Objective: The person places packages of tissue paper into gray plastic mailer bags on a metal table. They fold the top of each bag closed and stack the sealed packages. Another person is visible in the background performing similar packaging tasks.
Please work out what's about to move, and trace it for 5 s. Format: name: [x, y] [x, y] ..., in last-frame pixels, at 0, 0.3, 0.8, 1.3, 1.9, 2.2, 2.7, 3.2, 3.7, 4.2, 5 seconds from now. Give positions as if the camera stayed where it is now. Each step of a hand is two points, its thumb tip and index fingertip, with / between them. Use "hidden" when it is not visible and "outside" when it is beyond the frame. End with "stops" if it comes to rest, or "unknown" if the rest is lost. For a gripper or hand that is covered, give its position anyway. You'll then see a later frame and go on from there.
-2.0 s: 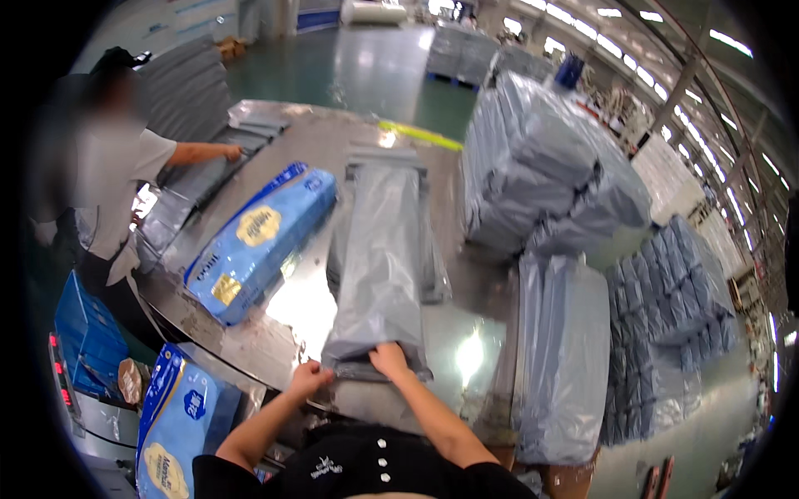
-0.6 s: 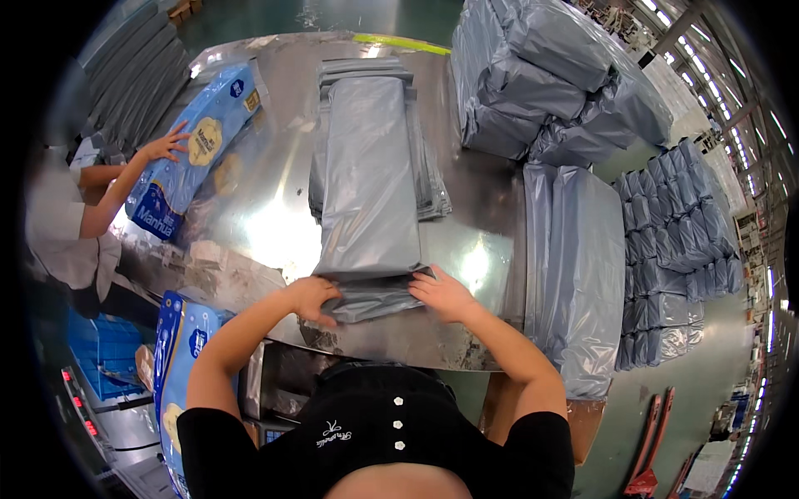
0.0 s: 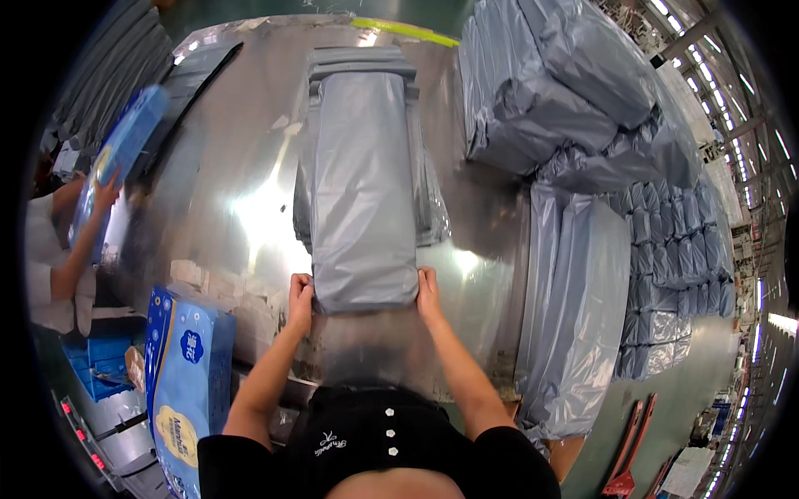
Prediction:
filled gray plastic mailer package: [363, 200] [360, 204] [621, 443] [629, 471] [621, 398] [611, 353] [630, 352] [619, 350] [625, 353] [638, 329] [647, 238]
left hand: [310, 284]/[309, 281] [314, 267]/[318, 247] [406, 363]/[406, 333] [565, 377]/[565, 356] [525, 373]/[531, 371] [563, 331]/[540, 307] [567, 317]/[545, 291] [551, 319]/[556, 309] [589, 290]/[562, 271] [583, 275]/[562, 257] [596, 210]/[574, 200]
right hand: [417, 273]/[416, 266] [412, 259]/[417, 235] [558, 498]/[605, 437] [607, 443]/[606, 426] [598, 420]/[591, 406] [594, 404]/[583, 392] [668, 386]/[657, 364] [634, 348]/[649, 324] [653, 382]/[640, 368] [604, 372]/[597, 368] [623, 328]/[622, 329]

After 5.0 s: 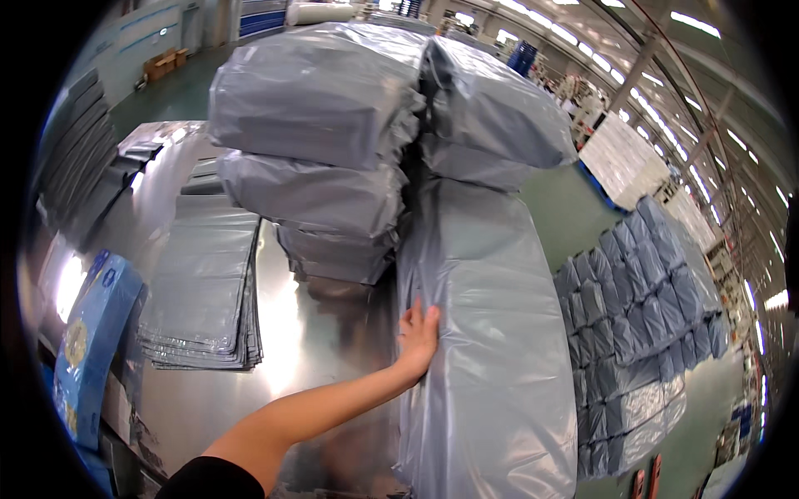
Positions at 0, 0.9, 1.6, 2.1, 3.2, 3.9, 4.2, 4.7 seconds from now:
filled gray plastic mailer package: [493, 349] [452, 333] stops
blue tissue paper pack: [91, 343] [99, 355] [139, 362] [300, 459] [195, 407] [209, 352] stops
gray plastic mailer bag: [202, 274] [202, 274] [202, 274] [194, 272] [180, 247] [222, 226] [219, 220] [220, 227]
right hand: [547, 448]/[551, 445] [295, 458]/[311, 441] [149, 406]/[164, 378] outside [228, 434]/[232, 419] [244, 284]/[250, 277] [244, 275]/[250, 270] [244, 276]/[255, 264]

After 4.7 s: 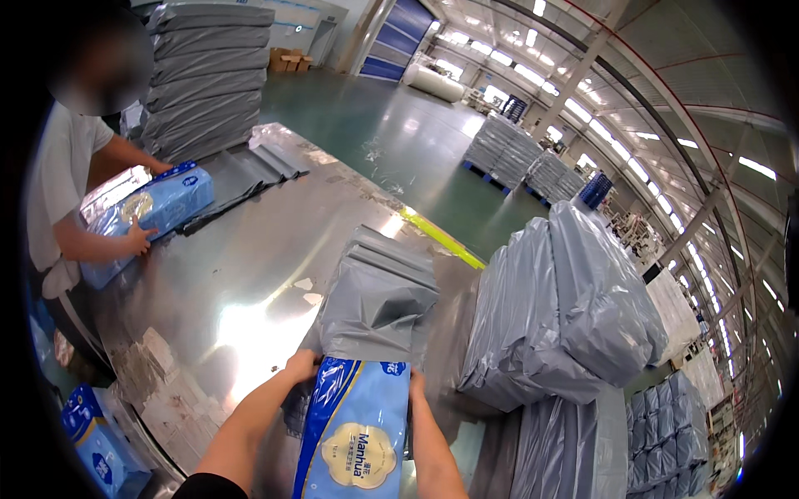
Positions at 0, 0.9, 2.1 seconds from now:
gray plastic mailer bag: [375, 312] [372, 306] [363, 446]
left hand: [318, 368]/[318, 364] [319, 350]/[317, 337] [291, 495]/[284, 496]
right hand: [395, 373]/[403, 364] [390, 378]/[394, 372] outside

